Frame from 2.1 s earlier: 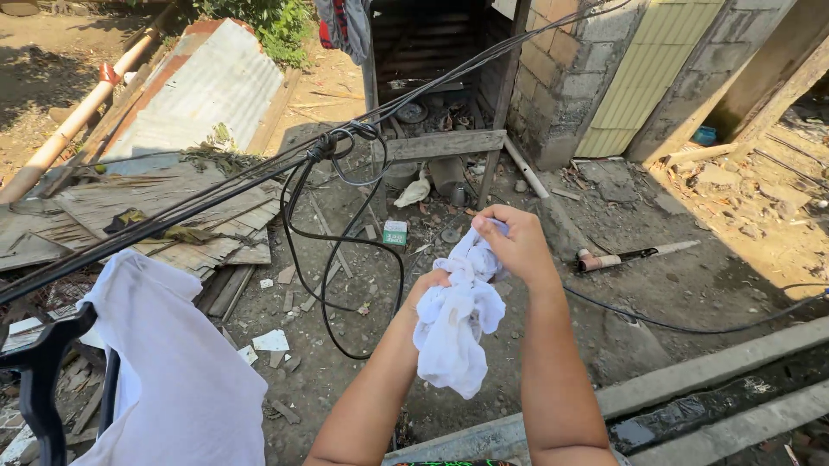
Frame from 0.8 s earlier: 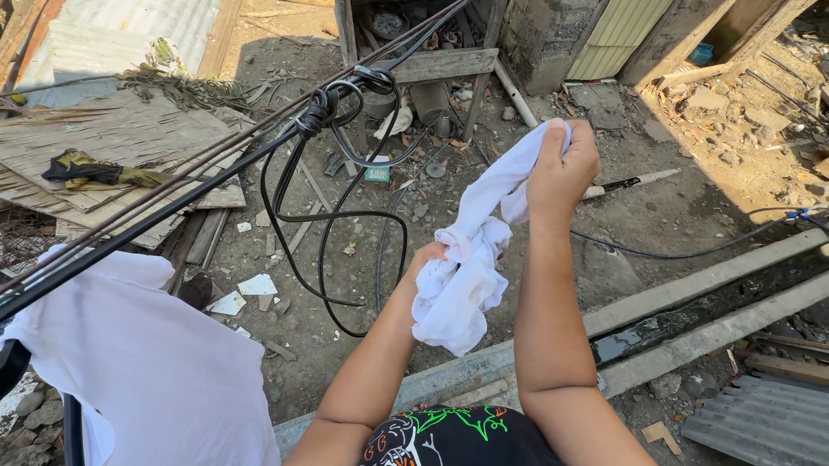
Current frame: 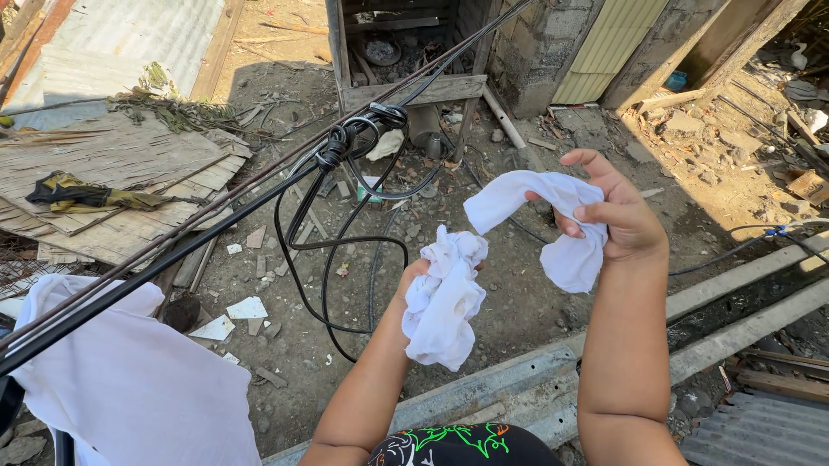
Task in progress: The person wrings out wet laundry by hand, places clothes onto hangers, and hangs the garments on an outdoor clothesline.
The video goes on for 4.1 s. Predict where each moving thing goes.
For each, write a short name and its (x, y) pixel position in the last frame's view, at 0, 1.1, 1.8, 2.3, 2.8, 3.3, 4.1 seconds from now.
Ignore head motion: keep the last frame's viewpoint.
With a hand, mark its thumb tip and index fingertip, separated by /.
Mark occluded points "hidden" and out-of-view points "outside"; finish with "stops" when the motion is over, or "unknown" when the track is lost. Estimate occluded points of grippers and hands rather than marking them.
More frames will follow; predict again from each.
white sock: (554, 207) (556, 144) (455, 84) (438, 88) stops
white sock: hidden hidden hidden (459, 238) (532, 156) (550, 105) (490, 53)
white sock: (443, 304) (424, 280) (417, 252) (420, 234) (449, 247) (461, 263) (439, 258)
left hand: (433, 270)/(465, 245) (407, 251)/(435, 226) (394, 224)/(423, 197) (412, 208)/(432, 190) (437, 223)/(460, 201) (451, 236)/(473, 211) (429, 234)/(444, 208)
right hand: (584, 220)/(566, 166) (577, 157)/(572, 132) (466, 37)/(450, 17) (491, 242)/(477, 219) (532, 172)/(519, 168) (573, 79)/(539, 105) outside

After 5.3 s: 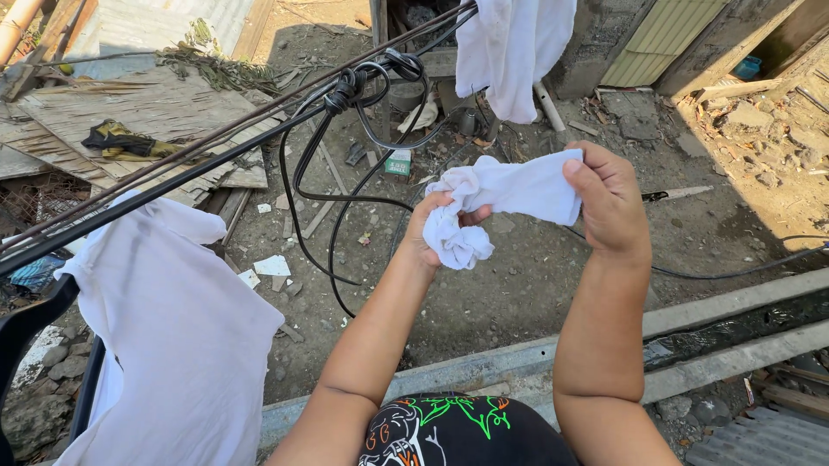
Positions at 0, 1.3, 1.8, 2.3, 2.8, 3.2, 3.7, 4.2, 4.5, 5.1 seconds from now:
white sock: (525, 188) (429, 76) stops
white sock: hidden hidden (482, 192) (552, 182) (535, 185) (402, 227) (373, 173) (332, 166) (322, 196) (322, 196)
white sock: (456, 237) (436, 212) (474, 257) (461, 250) (409, 248) (391, 296) (353, 257) (286, 7) (246, 11) (349, 48)
left hand: (449, 199)/(472, 184) (422, 180)/(427, 159) (471, 205)/(471, 194) (480, 218)/(477, 225) (419, 258)/(446, 210) (378, 200)/(418, 177) (365, 209)/(363, 153) outside outside (308, 169)/(296, 124)
right hand: (568, 164)/(558, 163) (491, 59)/(495, 57) (512, 159)/(513, 156) (601, 89)/(597, 95) (636, 81)/(620, 62) (450, 220)/(441, 180) (409, 132)/(403, 116) outside outside outside

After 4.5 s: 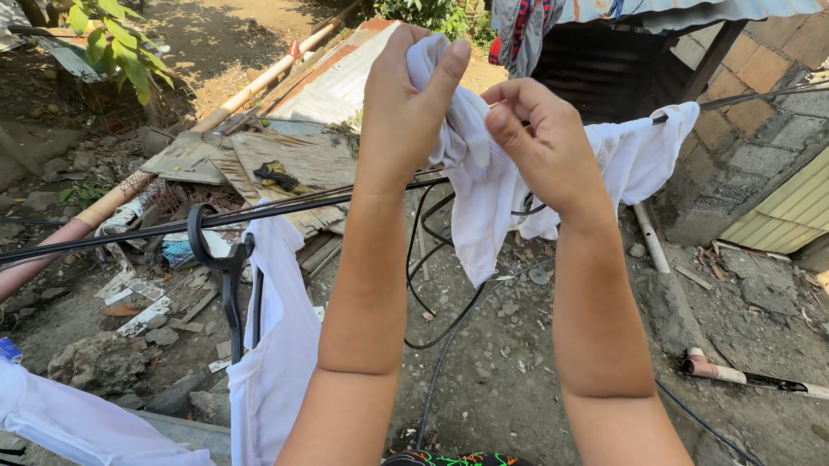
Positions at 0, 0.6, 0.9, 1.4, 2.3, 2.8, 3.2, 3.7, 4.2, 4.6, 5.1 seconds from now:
white sock: (451, 110) (515, 144) (520, 145) (579, 154) (418, 192) (399, 200) (387, 197) (401, 225) hidden hidden hidden
left hand: (468, 45)/(443, 56) (452, 216)/(452, 184) (425, 224)/(415, 225) (420, 220)/(415, 220) (423, 212)/(397, 200) (379, 193)/(377, 196) (386, 203)/(373, 199) (405, 254)/(396, 237) (339, 333)/(334, 327) outside outside
right hand: (500, 110)/(501, 107) (570, 83)/(594, 32) (569, 70)/(607, 32) (686, 65)/(706, 47) (430, 175)/(446, 150) (396, 142)/(414, 135) (383, 139)/(407, 148) (396, 172)/(409, 172) unknown

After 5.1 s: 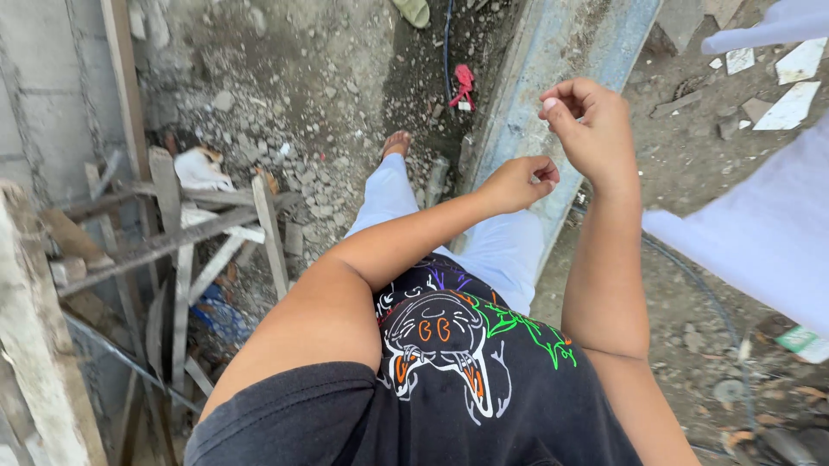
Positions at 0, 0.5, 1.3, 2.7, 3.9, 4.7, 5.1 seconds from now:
left hand: (551, 189)/(551, 183) (439, 123)/(436, 115) (343, 83)/(338, 83) outside outside outside outside
right hand: (551, 103)/(548, 99) (447, 86)/(444, 85) (369, 67)/(369, 71) outside outside outside outside

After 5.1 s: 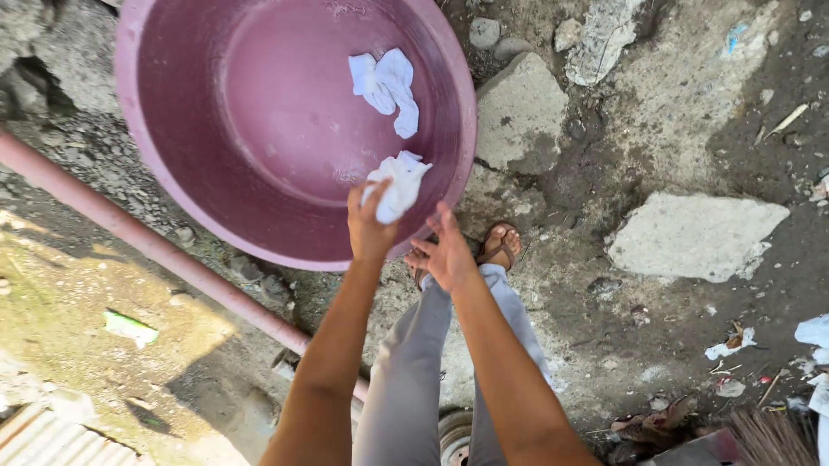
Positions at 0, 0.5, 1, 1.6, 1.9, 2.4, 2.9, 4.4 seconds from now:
small white towel: (398, 185) (448, 308) (598, 303) hidden hidden hidden hidden hidden
left hand: (400, 213)/(387, 183) (394, 308)/(424, 264) (657, 298)/(614, 295) (639, 228)/(634, 222) (644, 224)/(637, 219) (627, 254)/(616, 246) outside/(583, 428) unknown
right hand: (450, 220)/(440, 213) (484, 302)/(469, 291) (560, 366)/(578, 377) (521, 210)/(534, 209) (525, 210)/(536, 215) (509, 248)/(524, 246) outside unknown

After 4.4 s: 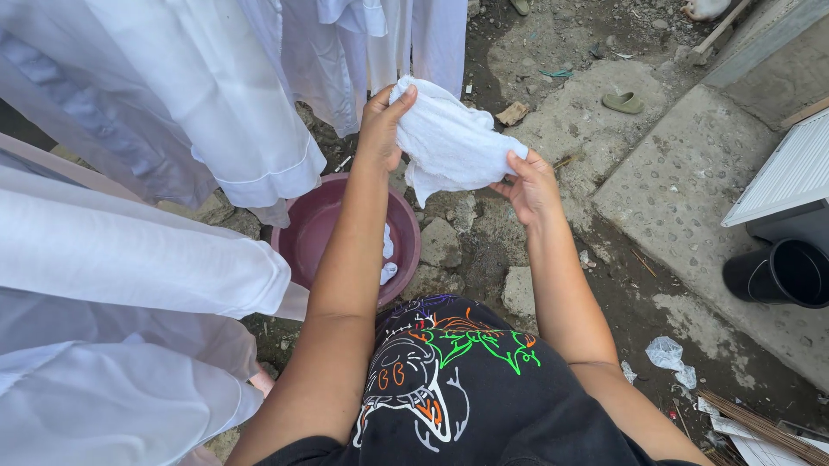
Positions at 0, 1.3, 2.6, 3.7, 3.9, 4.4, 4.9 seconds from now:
small white towel: (449, 142) (361, 172) outside outside outside outside outside
left hand: (413, 89)/(419, 88) (310, 143)/(312, 138) (155, 415)/outside outside outside outside outside
right hand: (509, 152)/(505, 144) (392, 153)/(375, 144) outside unknown

